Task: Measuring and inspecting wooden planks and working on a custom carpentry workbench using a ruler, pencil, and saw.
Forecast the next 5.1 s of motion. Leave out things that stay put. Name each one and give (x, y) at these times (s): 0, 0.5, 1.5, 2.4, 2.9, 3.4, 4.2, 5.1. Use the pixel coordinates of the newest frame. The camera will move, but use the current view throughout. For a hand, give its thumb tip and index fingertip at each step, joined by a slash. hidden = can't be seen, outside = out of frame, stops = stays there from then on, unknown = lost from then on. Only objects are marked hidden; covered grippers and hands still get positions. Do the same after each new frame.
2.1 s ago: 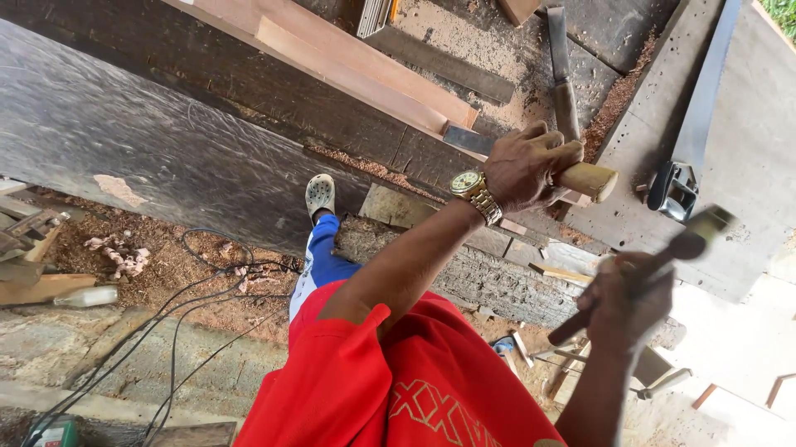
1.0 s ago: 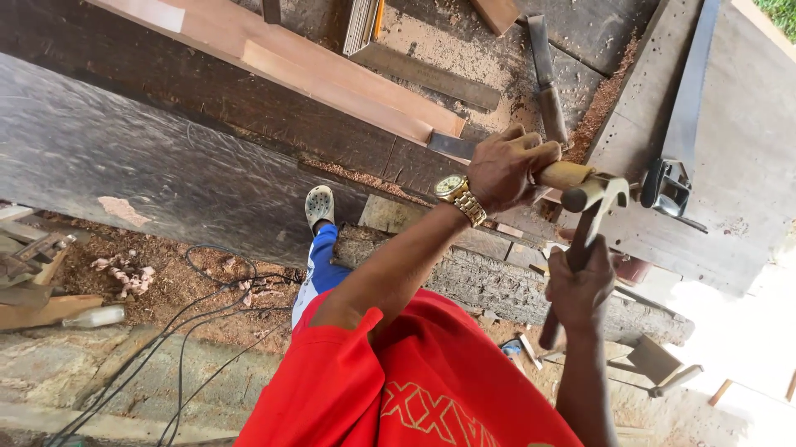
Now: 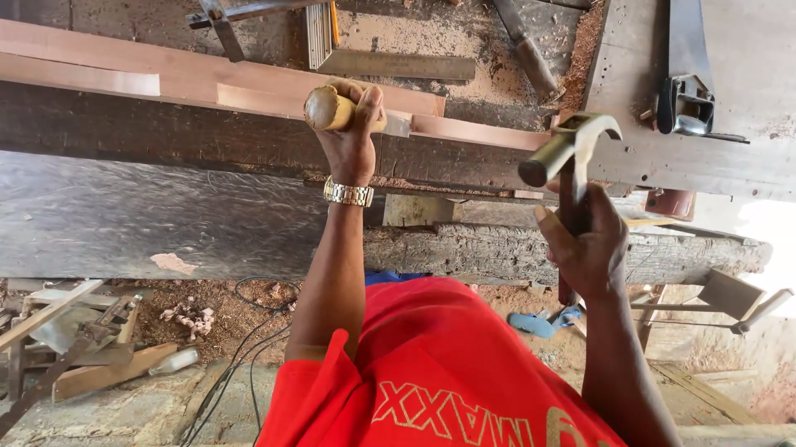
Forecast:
chisel with light wooden handle: (354, 115) (365, 117) (355, 110) (383, 96) (381, 204) (321, 222) (331, 238) (350, 140)
claw hammer: (571, 205) (522, 174) (438, 139) (532, 149) (507, 219) (481, 233) hidden (461, 341)
left hand: (376, 90)/(358, 98) (384, 94)/(371, 105) (400, 106)/(384, 94) (402, 87)/(390, 83) (402, 214)/(392, 201) (339, 228)/(340, 221) (355, 259)/(348, 245) (425, 157)/(448, 108)
right hand: (541, 212)/(555, 192) (494, 190)/(507, 154) (448, 171)/(442, 111) (506, 183)/(527, 147) (478, 227)/(488, 220) (488, 291)/(493, 283) unknown

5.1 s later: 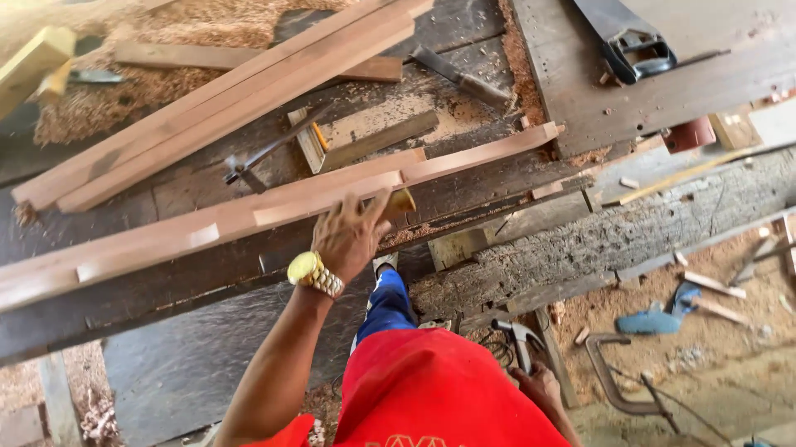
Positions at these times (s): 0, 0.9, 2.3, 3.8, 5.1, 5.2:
chisel with light wooden handle: (342, 231) (398, 138) (391, 150) stops
claw hammer: (526, 363) (516, 293) (512, 129) stops
bunch of three wooden strips: (230, 106) (230, 106) (230, 106) (248, 102) (114, 122) (460, 84)
brown wooden batten with nails: (255, 62) (255, 62) (255, 62) (255, 62) (288, 9) (318, 25)
left hand: (386, 228)/(387, 188) (410, 130)/(418, 102) (342, 228)/(336, 210) (270, 128)/(255, 81) (173, 175)/(163, 156) (231, 154)/(228, 149)
right hand: (512, 371)/(525, 370) (490, 247)/(498, 259) (473, 162)/(471, 159) (382, 99)/(393, 73) (426, 105)/(437, 73) (451, 144)/(470, 121)

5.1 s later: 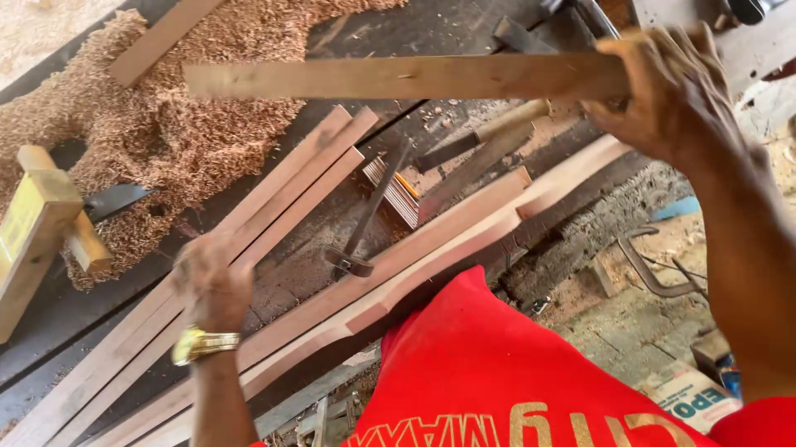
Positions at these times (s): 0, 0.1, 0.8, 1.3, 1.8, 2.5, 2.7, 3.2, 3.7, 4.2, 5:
claw hammer: (595, 17) (595, 17) (595, 17) (595, 17) (595, 17) (595, 17) (595, 17) (595, 17) (595, 17) (595, 17) (629, 7)
bunch of three wooden strips: (193, 286) (657, 75) (657, 75) (657, 75) (657, 75) (657, 75) (657, 75) (657, 75) (657, 75) (657, 75) hidden
brown wooden batten with nails: (429, 77) (463, 73) (706, 224) (687, 232) (702, 290) (719, 275) (727, 275) (758, 241) (769, 85) (714, 83) (700, 172)
metal try square: (454, 184) (454, 184) (454, 184) (449, 191) (462, 181) (763, 198) outside outside outside outside (779, 229)
left hand: (254, 271)/(232, 255) (323, 239)/(318, 233) (425, 199)/(430, 193) (454, 215)/(451, 198) (474, 210)/(456, 192) outside outside outside outside outside outside
right hand: (592, 113)/(613, 60) (631, 164)/(663, 126) (637, 360)/(659, 362) (628, 362)/(648, 358) (665, 376)/(652, 376) (747, 378)/(725, 375) (780, 386)/(753, 380) outside outside outside (705, 42)/(710, 19)

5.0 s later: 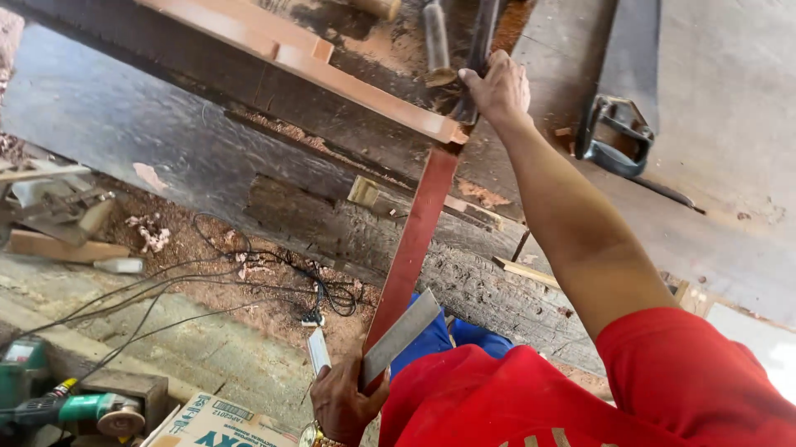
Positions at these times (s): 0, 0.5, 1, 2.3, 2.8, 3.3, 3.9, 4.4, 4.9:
claw hammer: (480, 50) (504, 132) (469, 251) (684, 403) outside outside outside outside outside
brown wooden batten with nails: (410, 255) (415, 261) (421, 249) (475, 145) (764, 360) outside outside outside outside
metal try square: (383, 350) (396, 330) (398, 317) (405, 225) (730, 355) outside (783, 397) outside (768, 223)
left hand: (386, 372)/(363, 344) (396, 355)/(376, 319) (402, 350)/(382, 312) (461, 295)/(444, 265) (769, 414)/(730, 331) outside outside outside/(744, 349) (771, 240)/(741, 224)
right hand: (467, 76)/(489, 70) (516, 180)/(528, 166) (490, 267)/(509, 263) (557, 371)/(569, 386) outside outside outside outside outside

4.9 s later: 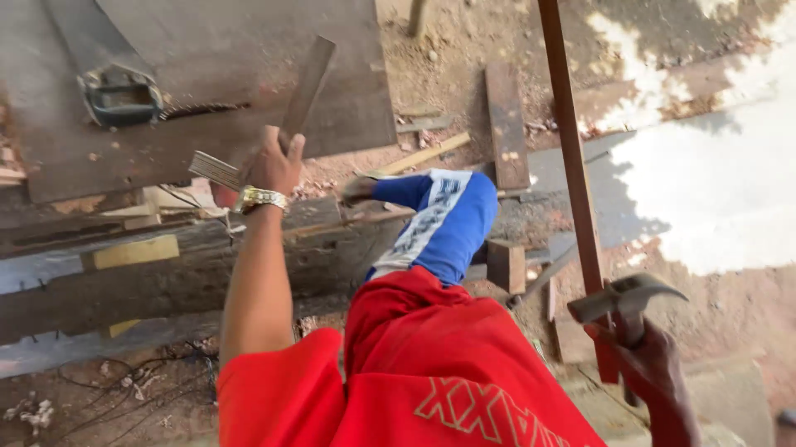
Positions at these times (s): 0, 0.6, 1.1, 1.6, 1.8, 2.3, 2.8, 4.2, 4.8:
claw hammer: (629, 333) (558, 385) (553, 401) (562, 334) (580, 275) (441, 143) (364, 183) (293, 329) (293, 329)
brown wooden batten with nails: (572, 168) (430, 222) (500, 323) (435, 252) (403, 198) (248, 269) (209, 375) outside outside
metal try square: (289, 130) (256, 272) (324, 336) (347, 310) (365, 258) (294, 330) (291, 425) outside outside
orange pencil: hidden hidden hidden hidden hidden hidden hidden (276, 350) (215, 289)
hand saw with black handle: (99, 52) (99, 52) (99, 52) (99, 52) (99, 52) (99, 52) (99, 52) (99, 52) outside
left hand: (301, 141)/(280, 145) (269, 267)/(242, 258) (321, 337)/(296, 335) (359, 310)/(338, 297) (381, 270)/(359, 256) (338, 298)/(314, 293) (337, 375)/(307, 379) (257, 378)/(243, 365) (275, 408)/(247, 427)
right hand: (593, 339)/(600, 319) (520, 376)/(518, 351) (506, 371)/(495, 341) (522, 337)/(503, 295) (541, 279)/(518, 252) (426, 166)/(410, 156) (367, 206)/(346, 195) (287, 352)/(275, 350) (234, 292)/(204, 288)

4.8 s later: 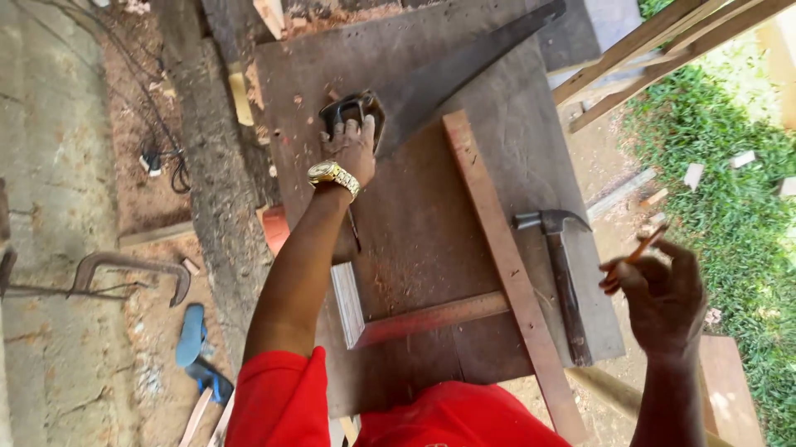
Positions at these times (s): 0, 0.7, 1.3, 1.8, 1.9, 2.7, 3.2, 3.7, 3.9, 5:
brown wooden batten with nails: (510, 273) (553, 232) (501, 239) (465, 305) (456, 316) (333, 370) (333, 370) (334, 384) (342, 370) (350, 362)
metal try square: (417, 320) (417, 320) (415, 291) (394, 351) (380, 359) (137, 396) (288, 327) (297, 316) (297, 311) (300, 305)
orange pencil: (636, 255) (604, 317) (546, 269) (540, 287) (535, 289) (518, 302) (526, 361) (468, 362) (469, 356) (478, 354)
hand saw with black handle: (429, 84) outside (463, 51) (463, 51) (463, 51) hidden hidden hidden hidden hidden
left hand: (377, 157)/(369, 117) (478, 39)/outside (398, 290)/(394, 252) (392, 337)/(391, 303) (375, 353)/(374, 320) (265, 297)/(265, 279) (332, 283)/(320, 276) (333, 280)/(326, 267) (327, 278)/(321, 268) (326, 277)/(319, 268)
right hand: (621, 270)/(642, 244) (560, 329)/(590, 305) (496, 298)/(528, 271) (488, 314)/(523, 287) (485, 317)/(519, 290) (509, 328)/(507, 307) (516, 378)/(536, 340) (417, 387)/(457, 353) (422, 386)/(455, 351) (438, 381)/(465, 351)

